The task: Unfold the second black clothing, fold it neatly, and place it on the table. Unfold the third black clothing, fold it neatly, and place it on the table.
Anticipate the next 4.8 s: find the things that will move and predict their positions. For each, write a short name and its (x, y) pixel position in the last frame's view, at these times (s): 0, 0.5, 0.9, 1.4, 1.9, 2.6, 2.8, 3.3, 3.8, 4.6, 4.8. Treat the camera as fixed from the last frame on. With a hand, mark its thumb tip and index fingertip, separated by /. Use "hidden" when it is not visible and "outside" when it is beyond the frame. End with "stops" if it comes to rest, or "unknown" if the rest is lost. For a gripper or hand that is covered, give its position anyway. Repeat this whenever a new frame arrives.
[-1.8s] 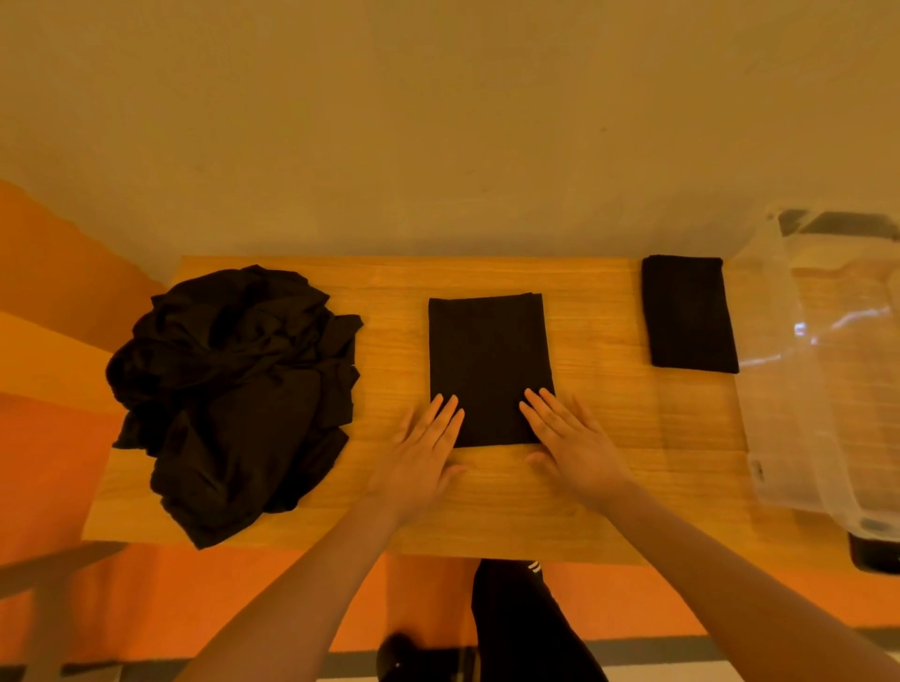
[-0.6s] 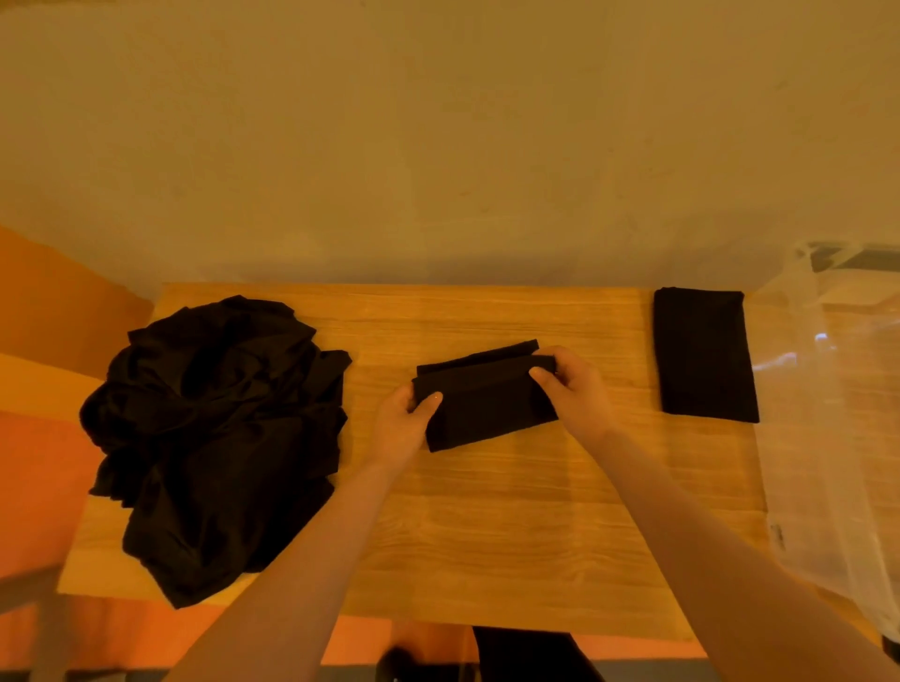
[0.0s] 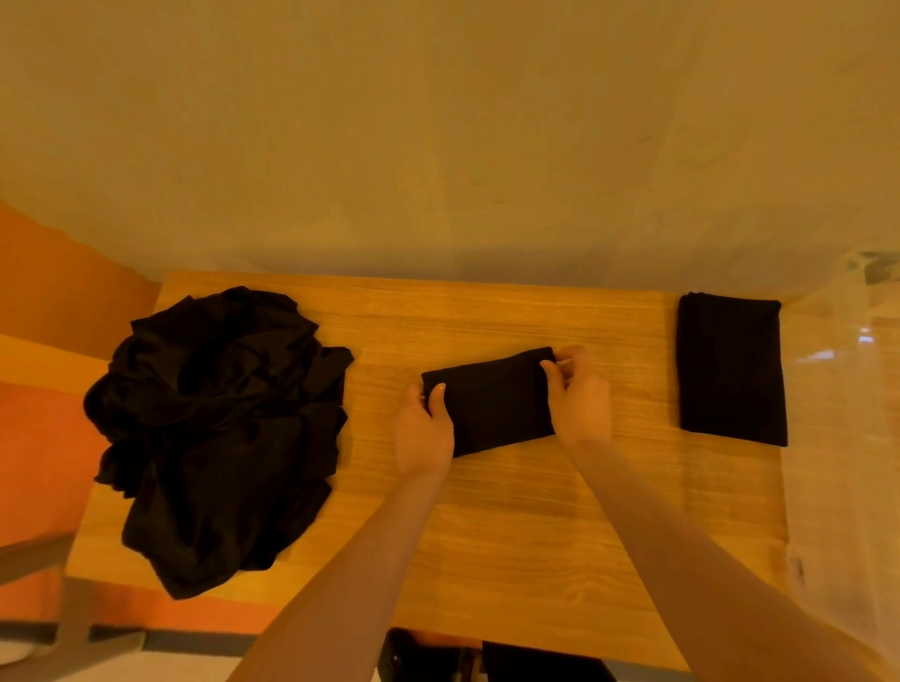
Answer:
folded black garment: (492, 402) (492, 402) (492, 400) (536, 414) (654, 373) (728, 383) (737, 376) (743, 375) stops
left hand: (436, 381)/(432, 387) (492, 413)/(466, 373) (458, 407)/(415, 400) (524, 387)/(509, 379) (651, 319)/(655, 319) (749, 322)/(733, 304) (749, 313)/(738, 297) (728, 309)/(703, 285) (716, 400)/(728, 347) (500, 422)/(455, 352) (274, 432)/(238, 390)
right hand: (548, 357)/(555, 347) (518, 386)/(518, 341) (517, 405)/(518, 360) (549, 429)/(569, 379) (759, 417)/(635, 378) (760, 427)/(762, 422) (777, 421)/(763, 421) (778, 425)/(788, 430) (742, 452)/(756, 421) (494, 389)/(529, 340) (288, 417)/(326, 354)

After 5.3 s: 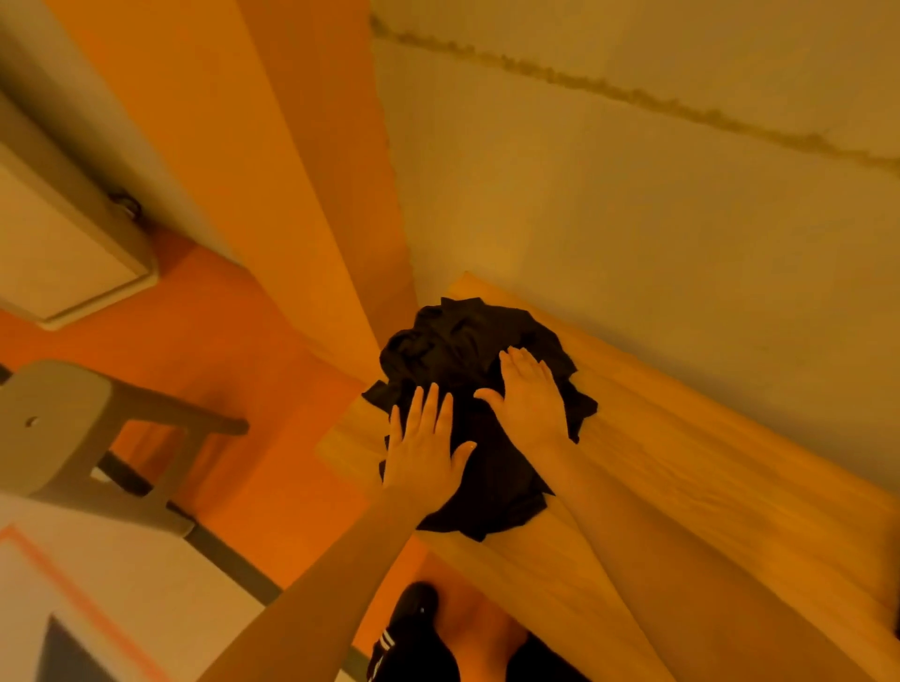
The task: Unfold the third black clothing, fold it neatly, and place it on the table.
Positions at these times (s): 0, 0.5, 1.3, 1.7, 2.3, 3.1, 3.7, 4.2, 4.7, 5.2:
black sleeveless top: hidden (479, 419) outside outside hidden outside outside outside outside outside
left hand: (472, 440)/(445, 410) (431, 413)/(419, 382) outside unknown
right hand: (477, 381)/(507, 343) (504, 320)/(520, 342) unknown

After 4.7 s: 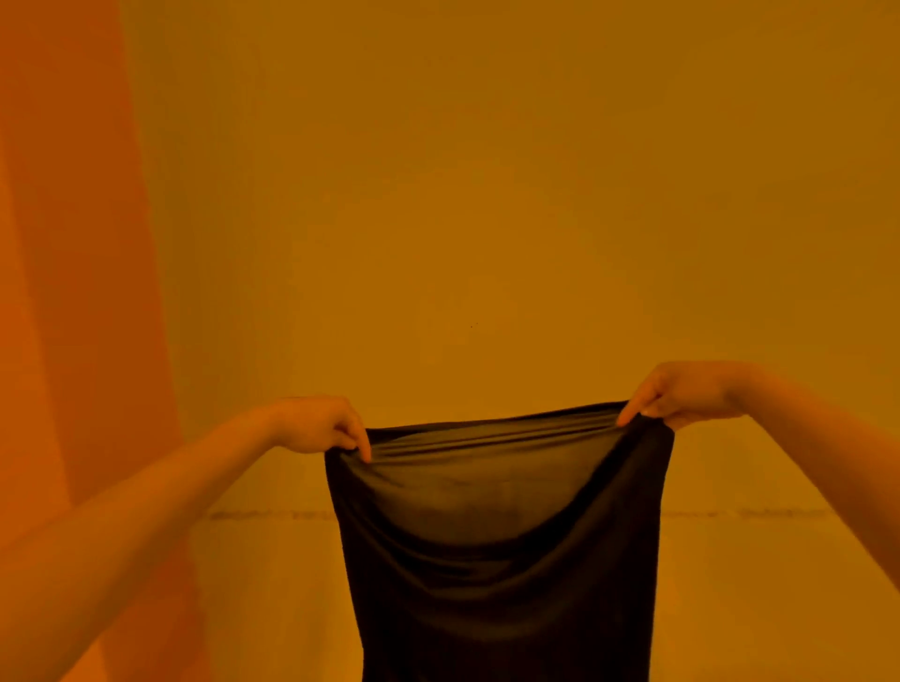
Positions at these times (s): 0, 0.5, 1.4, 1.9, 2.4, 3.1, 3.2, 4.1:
black sleeveless top: (502, 570) (484, 574) (474, 539) (443, 559) (425, 535) (474, 558) (485, 557) (488, 534)
left hand: (353, 442)/(371, 456) (326, 488)/(332, 466) (329, 319)/(329, 329) (419, 330)/(422, 337) (400, 331)/(399, 342) (309, 380)/(295, 393) (316, 402)/(298, 401) (310, 352)/(318, 364)
right hand: (646, 417)/(622, 424) (648, 431)/(630, 430) (678, 391)/(641, 383) (583, 406)/(565, 385) (465, 404)/(435, 409) (598, 426)/(608, 425) (601, 421)/(612, 415) (632, 390)/(605, 390)

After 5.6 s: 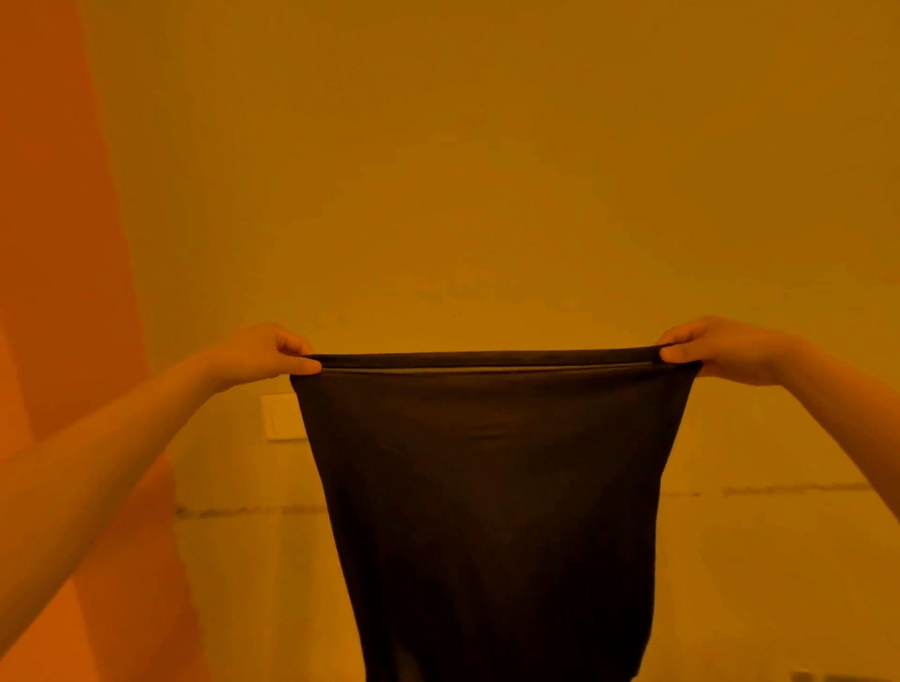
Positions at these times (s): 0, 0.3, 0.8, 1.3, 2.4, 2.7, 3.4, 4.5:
black sleeveless top: (495, 534) (482, 538) (491, 521) (501, 522) (538, 502) (550, 496) (544, 500) outside
left hand: (320, 366)/(314, 379) (318, 363)/(309, 374) (323, 340)/(314, 348) (339, 355)/(331, 358) (379, 335)/(383, 330) (393, 344)/(395, 338) (407, 384)/(410, 380) outside
right hand: (649, 370)/(654, 366) (659, 354)/(656, 360) (656, 335)/(646, 327) (654, 344)/(659, 344) (702, 336)/(710, 332) (710, 343)/(712, 340) (670, 382)/(669, 374) outside

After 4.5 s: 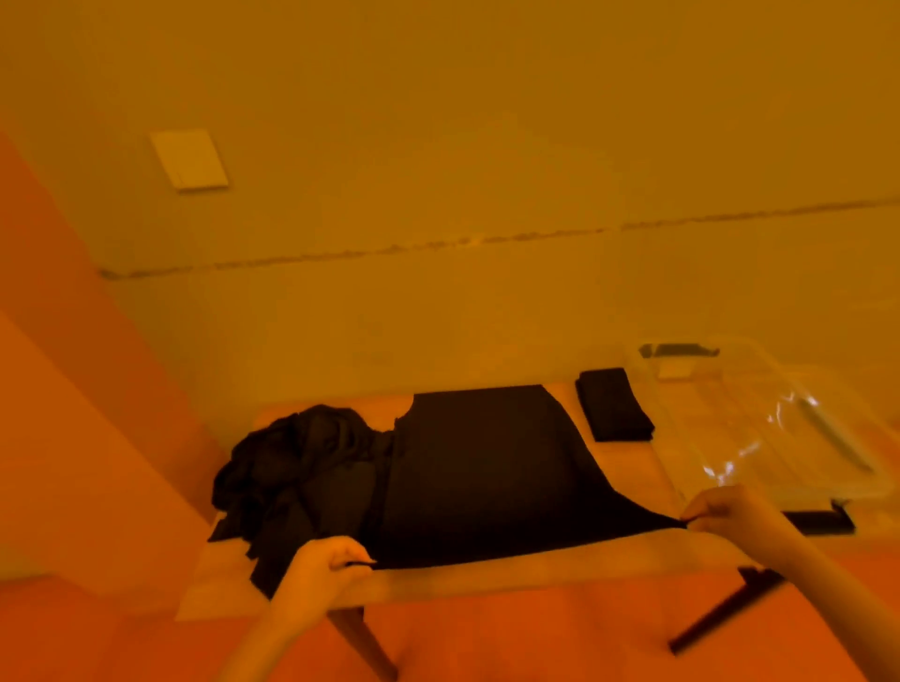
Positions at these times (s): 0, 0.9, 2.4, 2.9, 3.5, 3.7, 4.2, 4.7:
black sleeveless top: (485, 481) (514, 556) (515, 584) (510, 483) (497, 482) (503, 478) (500, 477) (501, 491)
left hand: (362, 578)/(371, 574) outside (358, 646)/(366, 642) (388, 422)/(393, 418) (450, 477)/(434, 476) (436, 476)/(422, 470) (410, 506)/(397, 474) (452, 587)/(435, 535)
right hand: (694, 534)/(684, 528) (747, 665)/(750, 677) (760, 637)/(750, 639) (625, 407)/(619, 403) (536, 455)/(540, 442) (549, 454)/(553, 435) (529, 471)/(536, 460) (586, 560)/(582, 517)

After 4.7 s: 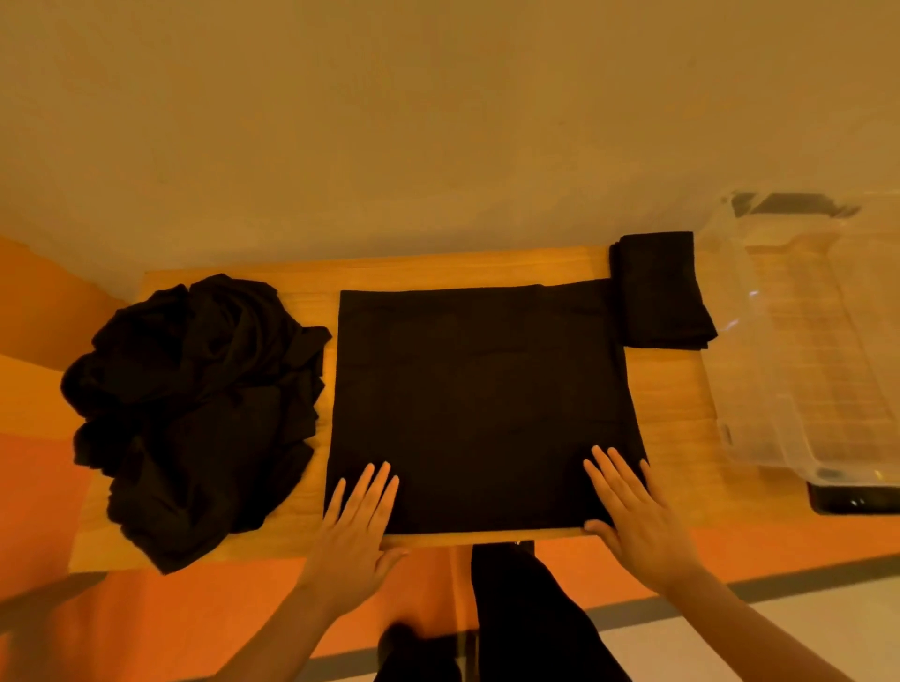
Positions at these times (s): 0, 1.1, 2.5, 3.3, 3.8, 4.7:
black sleeveless top: (482, 408) (488, 392) (474, 411) (475, 363) (477, 373) (480, 429)
left hand: (409, 537)/(390, 469) (159, 285)/(180, 269) (321, 294)/(320, 298) (407, 373)/(388, 341) (402, 520)/(389, 457) (353, 596)/(395, 545)
right hand: (583, 514)/(586, 455) (857, 317)/(872, 325) (608, 269)/(599, 270) (544, 339)/(559, 302) (549, 474)/(561, 431) (629, 562)/(589, 521)

